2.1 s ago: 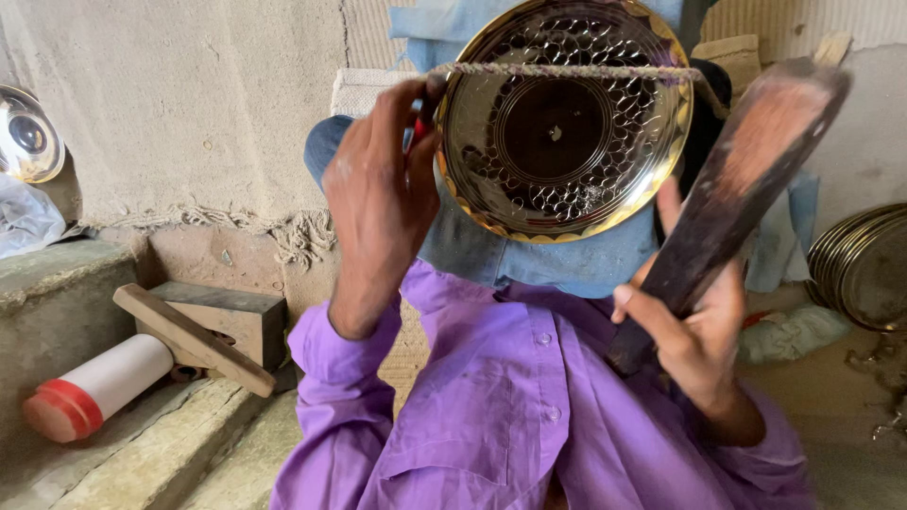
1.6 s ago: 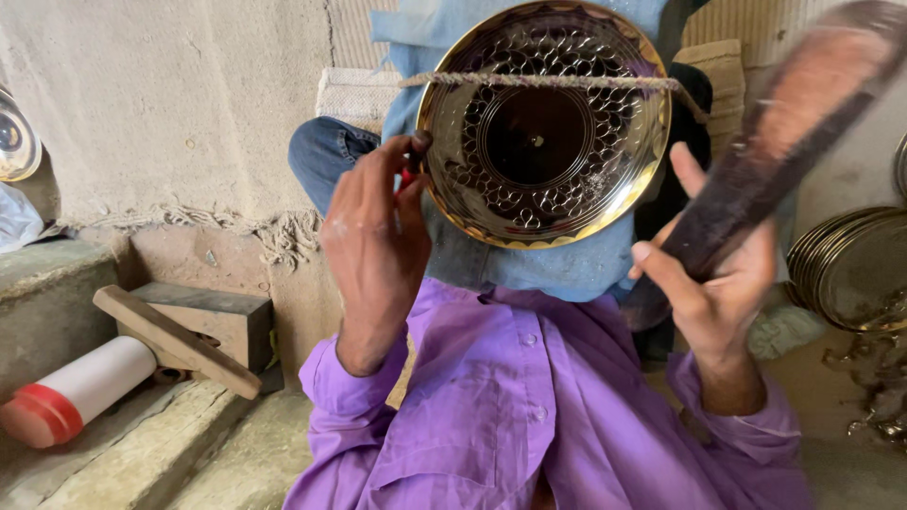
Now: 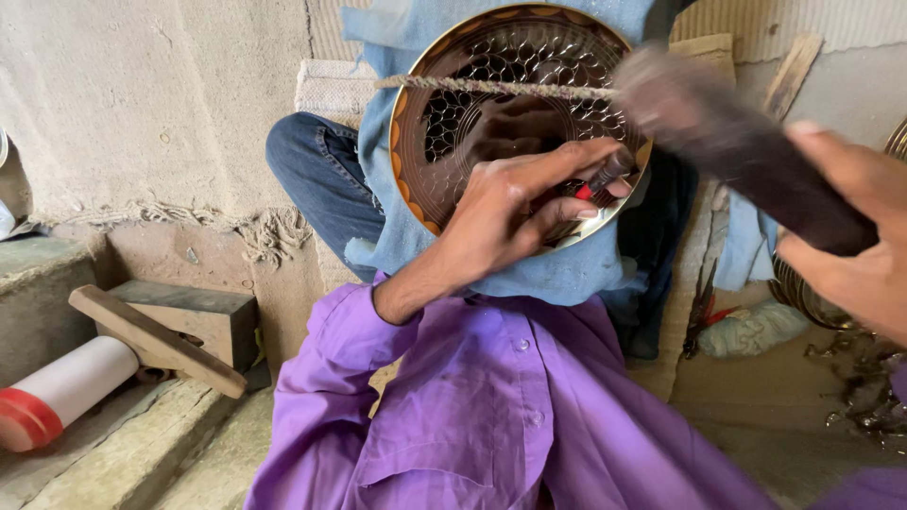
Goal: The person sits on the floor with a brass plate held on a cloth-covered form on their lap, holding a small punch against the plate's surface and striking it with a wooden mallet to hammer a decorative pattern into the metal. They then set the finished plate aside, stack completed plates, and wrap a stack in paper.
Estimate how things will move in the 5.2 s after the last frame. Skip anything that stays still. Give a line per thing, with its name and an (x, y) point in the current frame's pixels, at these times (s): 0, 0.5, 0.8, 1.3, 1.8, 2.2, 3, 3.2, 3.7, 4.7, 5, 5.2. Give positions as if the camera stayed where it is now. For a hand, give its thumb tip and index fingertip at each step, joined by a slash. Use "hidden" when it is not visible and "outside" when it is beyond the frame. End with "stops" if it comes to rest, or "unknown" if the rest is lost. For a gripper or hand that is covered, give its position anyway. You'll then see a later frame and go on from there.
small metal punch with red band: (602, 178) (611, 188) (616, 203) (578, 175) (536, 173) (595, 196) (608, 229) (606, 231) (583, 189) (493, 198) (511, 170) (556, 164)
dark wooden mallet: (744, 149) (775, 189) (849, 271) (735, 140) (676, 128) (713, 187) (817, 299) (721, 258) (783, 166) (638, 101) (804, 116) (774, 216)
left hand: (586, 212)/(609, 138) (582, 215)/(631, 149) (595, 230)/(644, 172) (566, 204)/(580, 138) (547, 195)/(526, 144) (583, 220)/(613, 160) (562, 231)/(651, 214) (558, 233)/(651, 220) (570, 213)/(599, 152) (526, 203)/(480, 187) (536, 196)/(512, 146) (561, 202)/(565, 126)
right hand: (776, 232)/(778, 145) (741, 267)/(829, 185) (788, 262)/(809, 263) (748, 231)/(769, 115) (779, 166)/(708, 89) (755, 246)/(795, 155) (748, 288)/(824, 258) (746, 281)/(766, 253) (751, 244)/(792, 188) (707, 143)/(599, 75) (750, 177)/(804, 90) (690, 218)/(798, 180)

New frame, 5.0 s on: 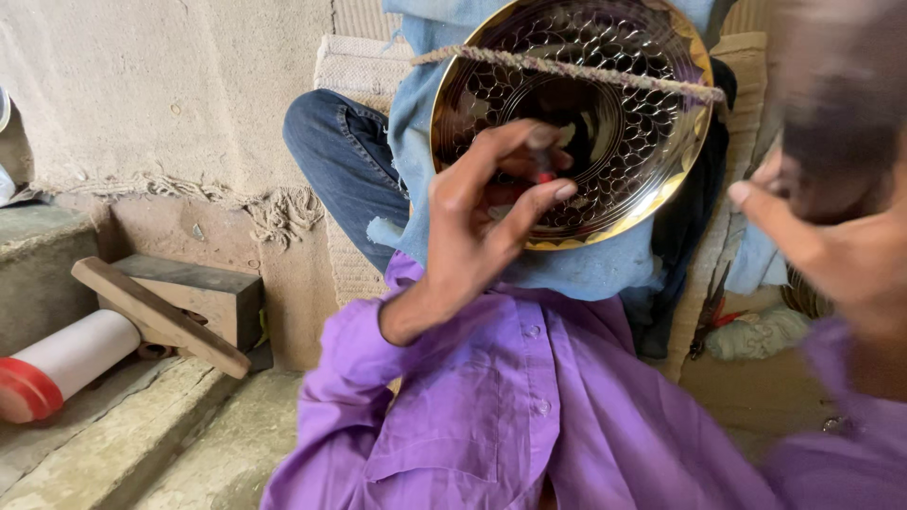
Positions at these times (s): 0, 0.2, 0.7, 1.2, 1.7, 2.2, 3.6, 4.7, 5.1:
small metal punch with red band: (541, 160) (588, 156) (625, 192) (622, 231) (631, 234) (618, 256) (549, 160) (611, 243) (618, 242)
dark wooden mallet: (839, 120) (795, 221) (809, 313) (710, 263) (718, 285) (697, 287) (722, 109) (738, 299) (707, 290)
left hand: (565, 188)/(545, 135) (590, 195)/(601, 117) (601, 227)/(652, 159) (585, 231)/(666, 213) (593, 248)/(674, 231) (580, 251)/(658, 256) (560, 182)/(555, 128) (578, 250)/(655, 238) (585, 252)/(661, 244)
right hand: (775, 180)/(843, 93) (708, 219)/(822, 186) (750, 289)/(866, 276) (709, 308)/(772, 279) (668, 309)/(755, 292) (703, 310)/(756, 322) (764, 187)/(760, 88) (674, 298)/(735, 285) (666, 304)/(747, 304)

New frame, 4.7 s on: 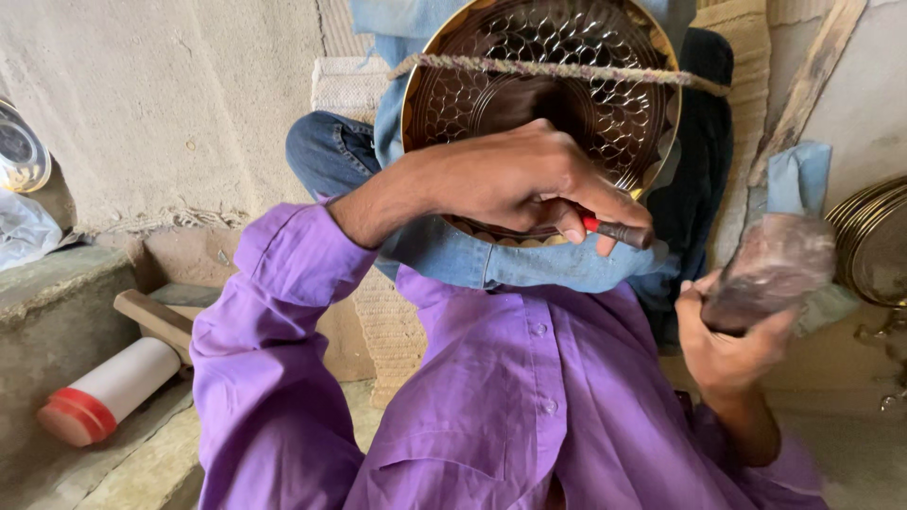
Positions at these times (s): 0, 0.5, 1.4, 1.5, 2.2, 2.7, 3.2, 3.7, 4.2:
small metal punch with red band: (611, 231) (619, 229) (609, 227) (610, 212) (535, 156) (599, 176) (547, 147) (494, 166) (495, 153)
dark wooden mallet: (762, 276) (730, 269) (718, 265) (802, 265) (685, 135) (837, 249) (769, 100) (657, 115) (716, 42)
left hand: (579, 241)/(655, 221) (587, 243)/(664, 227) (570, 231)/(645, 220) (564, 217)/(647, 191) (545, 174)/(534, 112) (568, 191)/(628, 142) (541, 170)/(549, 112) (518, 166)/(480, 148) (528, 159)/(487, 140)
right hand: (695, 281)/(756, 261) (689, 287)/(773, 280) (700, 274)/(780, 281) (707, 268)/(807, 251) (761, 189)/(728, 89) (785, 230)/(811, 229) (768, 193)/(783, 81) (783, 128)/(674, 72) (796, 117)/(700, 76)

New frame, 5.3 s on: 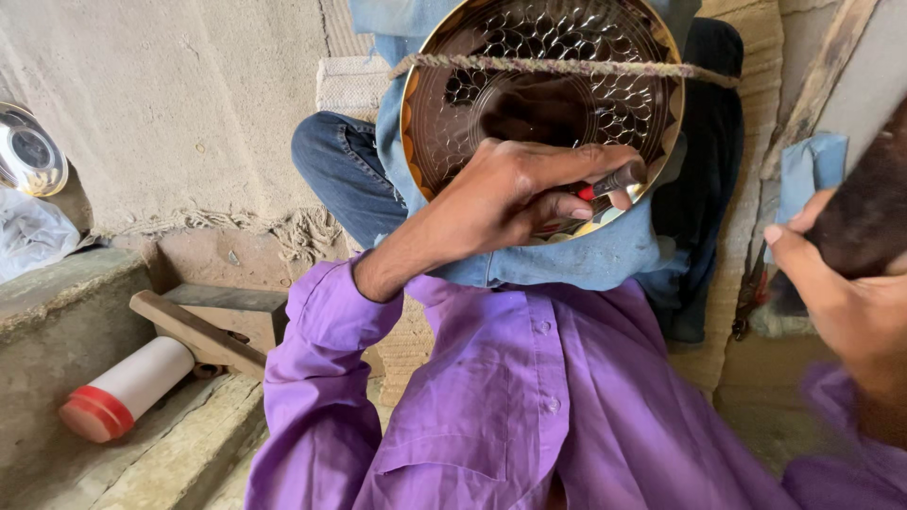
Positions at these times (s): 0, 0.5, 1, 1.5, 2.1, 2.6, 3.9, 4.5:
small metal punch with red band: (608, 184) (555, 163) (576, 165) (506, 133) (522, 136) (524, 154) (571, 160) (536, 149)
dark wooden mallet: (862, 213) (699, 133) (719, 128) (752, 135) (819, 131) (675, 121) (792, 125) (828, 89)
left hand: (586, 205)/(629, 145) (566, 188)/(559, 120) (562, 199)/(577, 120) (529, 158)/(514, 112) (540, 163)/(517, 103) (537, 168)/(514, 112) (557, 185)/(592, 122) (535, 173)/(536, 111)
right hand: (770, 232)/(798, 227) (781, 179)/(747, 86) (782, 175)/(788, 80) (741, 201)/(804, 138) (722, 211)/(822, 145) (764, 174)/(760, 114) (730, 225)/(766, 145) (748, 170)/(758, 142)

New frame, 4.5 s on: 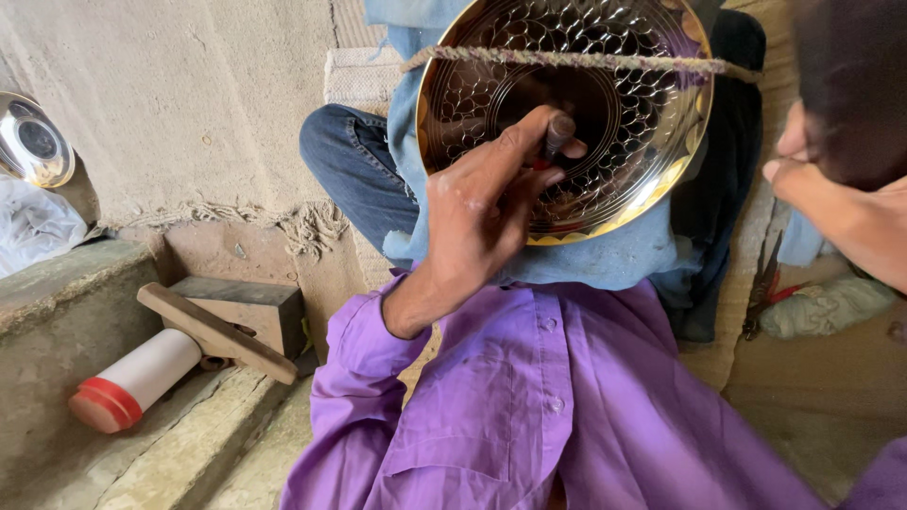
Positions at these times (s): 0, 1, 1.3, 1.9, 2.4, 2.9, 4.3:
small metal punch with red band: (551, 146) (585, 160) (609, 197) (530, 144) (541, 147) (596, 178) (596, 183)
dark wooden mallet: (853, 85) (877, 207) (709, 210) (733, 159) (703, 103) (794, 161) (829, 255)
left hand: (549, 170)/(553, 107) (570, 188)/(595, 119) (574, 209)/(640, 172) (540, 170)/(525, 114) (548, 175)/(544, 119) (572, 203)/(618, 148) (573, 198)/(631, 152)
right hand: (766, 168)/(778, 140) (805, 217)/(826, 214) (717, 263)/(760, 205) (750, 218)/(801, 167) (792, 185)/(788, 85) (736, 249)/(830, 153) (735, 261)/(865, 245)

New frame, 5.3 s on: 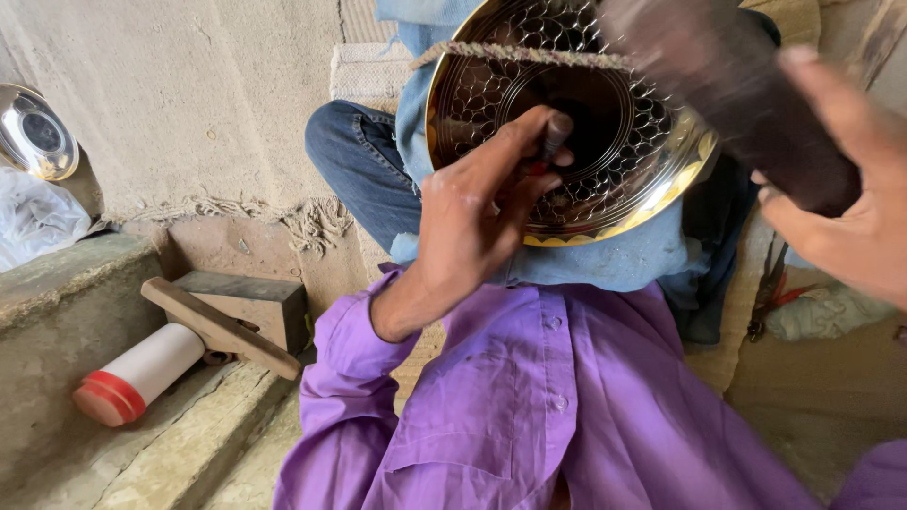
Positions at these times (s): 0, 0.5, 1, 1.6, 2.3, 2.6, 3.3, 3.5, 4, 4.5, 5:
small metal punch with red band: (548, 147) (602, 203) (606, 195) (599, 199) (511, 151) (511, 155) (526, 155) (510, 155) (550, 159) (571, 169) (402, 82)
dark wooden mallet: (744, 96) (705, 228) (708, 255) (727, 220) (673, 123) (664, 125) (674, 115) (718, 72) (687, 121) (713, 140) (753, 170)
left hand: (546, 179)/(548, 110) (543, 219)/(636, 174) (569, 205)/(661, 165) (557, 214)/(629, 171) (520, 172)/(506, 127) (528, 180)/(506, 127) (536, 180)/(526, 120) (533, 176)/(504, 126) (546, 187)/(559, 133) (545, 194)/(589, 134) (423, 94)/(395, 41)
right hand: (767, 191)/(796, 58) (706, 283)/(756, 231) (663, 292)/(749, 251) (693, 279)/(768, 219) (776, 176)/(744, 77) (784, 176)/(722, 83) (763, 169)/(704, 90) (772, 153)/(779, 24) (766, 199)/(722, 86) (754, 225)/(731, 118) (689, 253)/(757, 165)

